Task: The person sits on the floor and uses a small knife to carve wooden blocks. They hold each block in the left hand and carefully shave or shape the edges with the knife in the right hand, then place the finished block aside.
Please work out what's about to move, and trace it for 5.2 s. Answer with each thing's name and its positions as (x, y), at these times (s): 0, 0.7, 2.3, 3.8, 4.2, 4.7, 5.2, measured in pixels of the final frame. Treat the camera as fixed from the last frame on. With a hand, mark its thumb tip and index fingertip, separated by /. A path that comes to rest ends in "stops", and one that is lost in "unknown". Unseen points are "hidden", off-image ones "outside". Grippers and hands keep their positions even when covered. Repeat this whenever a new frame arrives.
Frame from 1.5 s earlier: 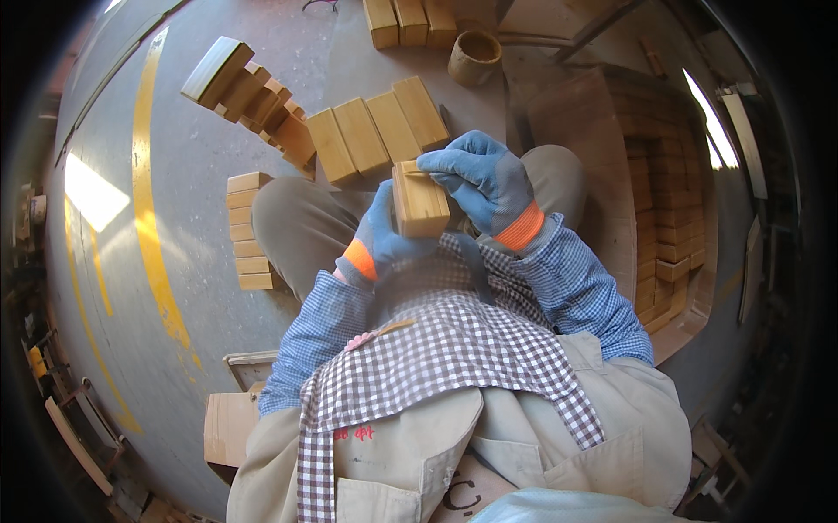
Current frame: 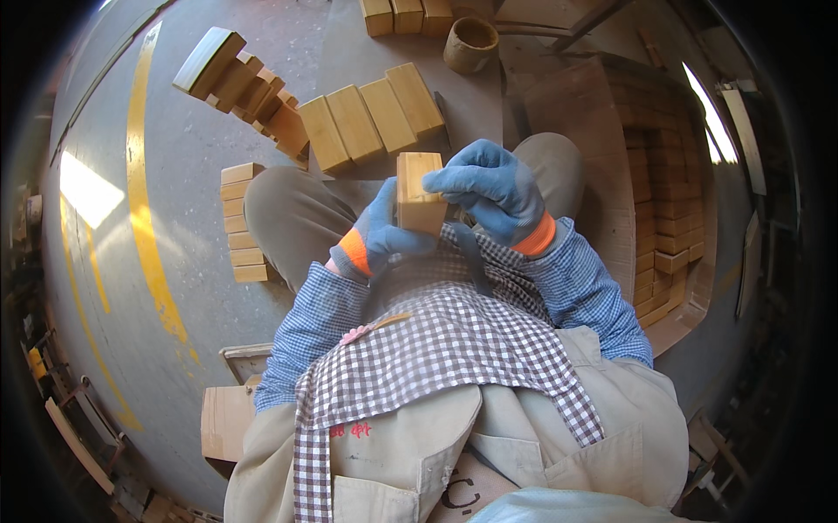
small flat knife: (439, 194) (448, 173) (393, 201) (384, 210) (445, 143) (466, 141) (463, 166)
rectangular wooden block: (420, 192) (422, 220) (360, 195) (368, 194) (252, 133) (287, 115) (286, 115)
left hand: (429, 243)/(423, 179) (434, 234)/(409, 183) (381, 201)/(336, 174) (371, 201)/(337, 168) (267, 159)/(234, 138) (289, 134)/(253, 116) (338, 132)/(292, 133)
right hand: (452, 197)/(435, 186) (466, 175)/(445, 171) (419, 218)/(400, 191) (412, 211)/(392, 190) (461, 157)/(450, 136) (478, 155)/(471, 139) (472, 177)/(466, 165)

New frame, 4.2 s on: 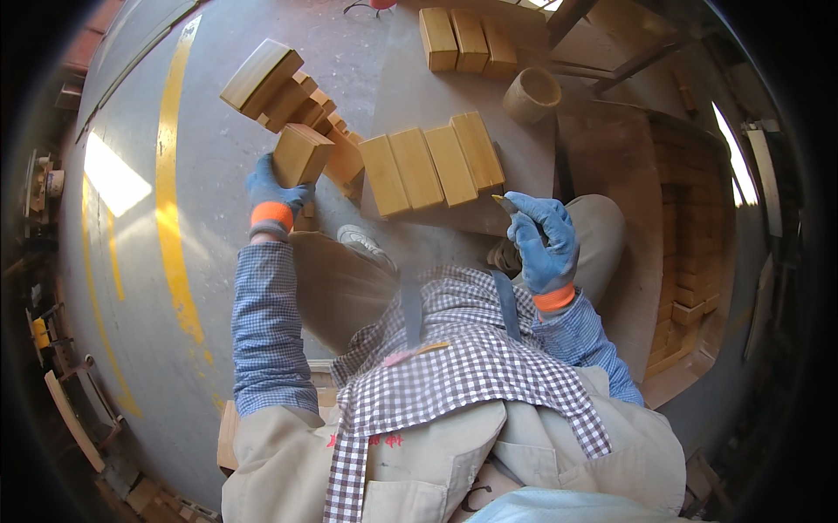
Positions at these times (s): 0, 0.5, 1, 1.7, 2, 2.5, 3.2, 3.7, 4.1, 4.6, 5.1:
small flat knife: (507, 207) (522, 200) (514, 222) (475, 219) (492, 212) (489, 216) (452, 213) (441, 208) (445, 235) (448, 263) (443, 209)
rectangular wooden block: (300, 156) (337, 139) stops
rectangular wooden block: (384, 177) (384, 177) (380, 173) (456, 278) (475, 274) (468, 269) (442, 231) stops
left hand: (315, 185)/(280, 158) (337, 160)/(300, 136) (392, 169)/(342, 160) (408, 232)/(448, 226) (438, 229)/(475, 224) (421, 224)/(475, 225) (402, 204)/(447, 201) stops
right hand: (520, 222)/(512, 200) (532, 216)/(527, 199) (521, 234)/(517, 221) (484, 233)/(475, 234) (499, 230)/(491, 229) (494, 231)/(487, 232) (464, 220)/(454, 208) (453, 212)/(440, 199) (452, 241)/(444, 226) (463, 264)/(450, 255) (461, 209)/(442, 202)

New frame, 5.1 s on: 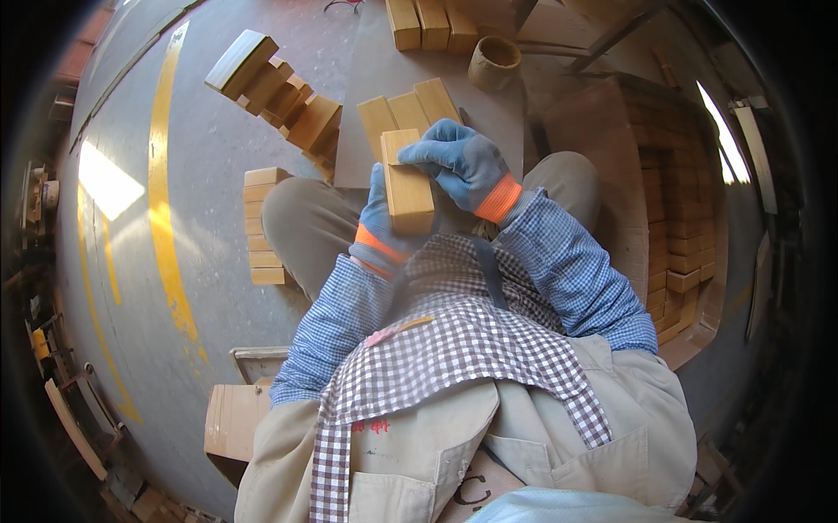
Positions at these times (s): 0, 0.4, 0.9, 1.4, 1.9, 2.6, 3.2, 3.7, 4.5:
small flat knife: (407, 163) (411, 187) (417, 207) (410, 193) (395, 188) (465, 169) (461, 169) (461, 170) (448, 173)
rectangular wooden block: (407, 182) (407, 181) (406, 180) (407, 180) (405, 181) (432, 205) (430, 207) (432, 207) (422, 201)
left hand: (373, 168)/(413, 168) (372, 168)/(415, 169) (372, 169)/(418, 168) (374, 166)/(417, 165) (377, 172)/(413, 169) (405, 192)/(446, 183) (396, 196)/(440, 189) (394, 195)/(443, 188) (389, 201)/(436, 189)
right hand: (425, 163)/(406, 156) (426, 192)/(409, 181) (430, 206)/(416, 194) (431, 193)/(408, 182) (416, 193)/(398, 181) (472, 184)/(459, 184) (466, 187)/(456, 183) (466, 185)/(456, 184) (455, 189)/(449, 188)

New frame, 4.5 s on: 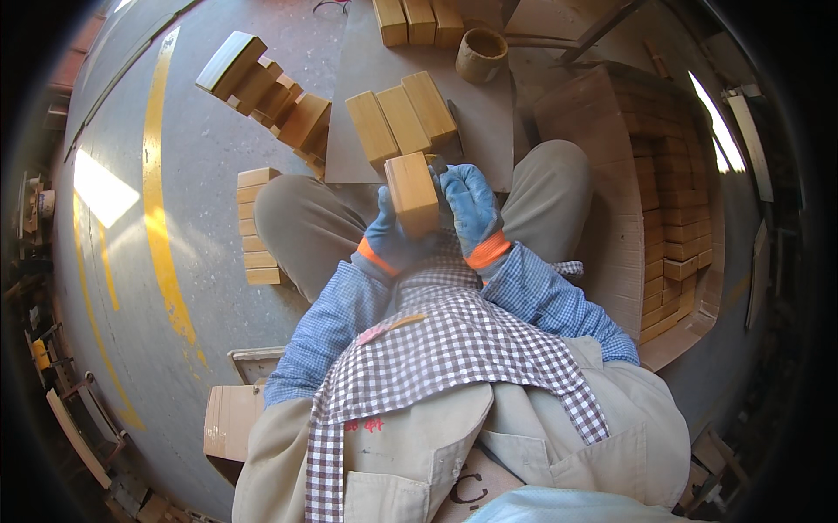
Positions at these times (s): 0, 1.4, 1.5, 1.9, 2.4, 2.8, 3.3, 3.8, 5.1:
small flat knife: (437, 165) (412, 225) (406, 224) (411, 203) (433, 184) (438, 165) (442, 175) (496, 87) (500, 53)
rectangular wooden block: (412, 194) (387, 188) (390, 190) (392, 191) (391, 192) (414, 215) (415, 218) (397, 185) (399, 167)
left hand: (380, 194)/(426, 181) (351, 198)/(397, 183) (352, 199)/(395, 185) (357, 198)/(401, 189) (351, 199)/(397, 187) (382, 193)/(409, 180) (375, 194)/(419, 189) (362, 167)/(408, 163) (370, 151)/(409, 149)
right hand: (445, 180)/(440, 180) (435, 229)/(414, 215) (431, 230)/(413, 214) (429, 214)/(413, 195) (447, 192)/(440, 183) (446, 178)/(435, 184) (452, 191)/(441, 192) (507, 98)/(497, 100) (500, 52)/(504, 55)

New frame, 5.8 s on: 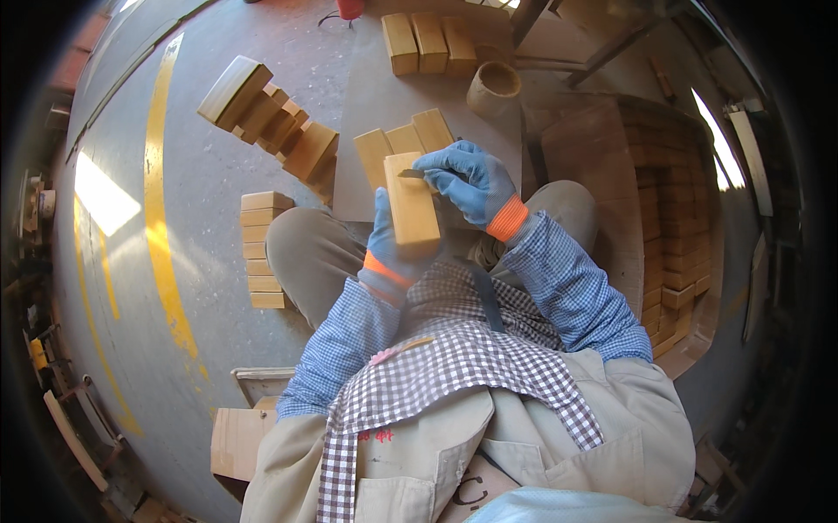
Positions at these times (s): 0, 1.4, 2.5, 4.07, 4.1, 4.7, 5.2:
small flat knife: (412, 174) (419, 169) (419, 228) (450, 185) (449, 184) (442, 258) (485, 196)
rectangular wooden block: (411, 204) (416, 207) (415, 205) (439, 230) (439, 230) (431, 234) (448, 243)
left hand: (377, 193)/(418, 186) (377, 195)/(420, 186) (378, 193)/(425, 187) (399, 209)/(441, 206) (399, 209)/(442, 207) (388, 212)/(436, 205) (430, 238)/(450, 215)
right hand: (432, 175)/(422, 166) (435, 175)/(422, 164) (436, 229)/(421, 223) (467, 191)/(460, 177) (467, 193)/(459, 180) (461, 245)/(456, 240) (486, 212)/(472, 215)

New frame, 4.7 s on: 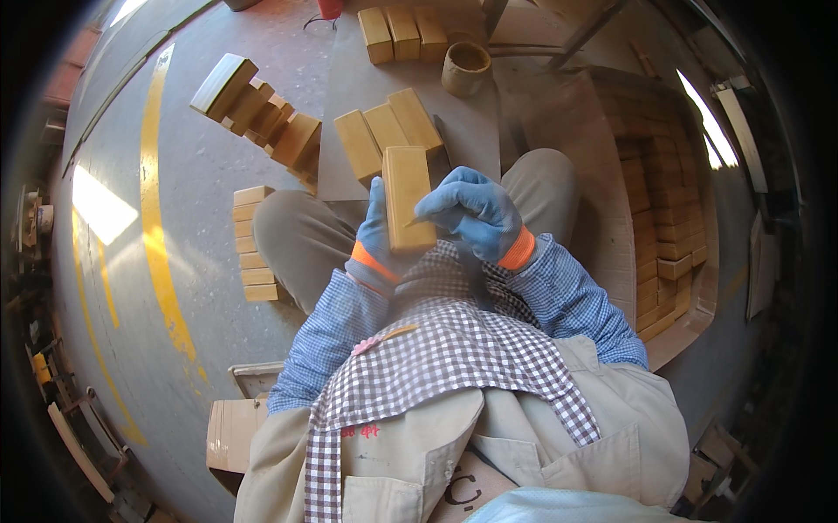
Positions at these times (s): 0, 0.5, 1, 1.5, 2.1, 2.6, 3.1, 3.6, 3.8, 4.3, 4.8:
small flat knife: (419, 220) (461, 164) (460, 169) (445, 175) (471, 159) (507, 152) (525, 154) (532, 153) (533, 141) (450, 185) (429, 193)
rectangular wooden block: (409, 199) (425, 206) (427, 209) (390, 207) (280, 143) (284, 147) (273, 143) (285, 135) stops
rectangular wooden block: (359, 145) (359, 145) (359, 145) (359, 145) (359, 145) (359, 145) (359, 145) (359, 145) (381, 153) (382, 198) (400, 211)
left hand: (367, 184)/(415, 177) (409, 204)/(428, 184) (419, 216)/(426, 188) (424, 245)/(390, 189) (304, 159)/(271, 158) (305, 150)/(284, 163) (297, 135)/(257, 178) (303, 127)/(261, 154) (407, 162)/(348, 160) (353, 217)/(377, 205) (394, 224)/(415, 209)
right hand: (438, 206)/(432, 200) (463, 179)/(450, 183) (463, 187)/(452, 188) (452, 190)/(443, 191) (474, 167)/(468, 173) (505, 156)/(504, 164) (523, 157)/(521, 165) (529, 155)/(526, 162) (530, 149)/(524, 153) (453, 194)/(448, 203) (430, 204)/(430, 213)

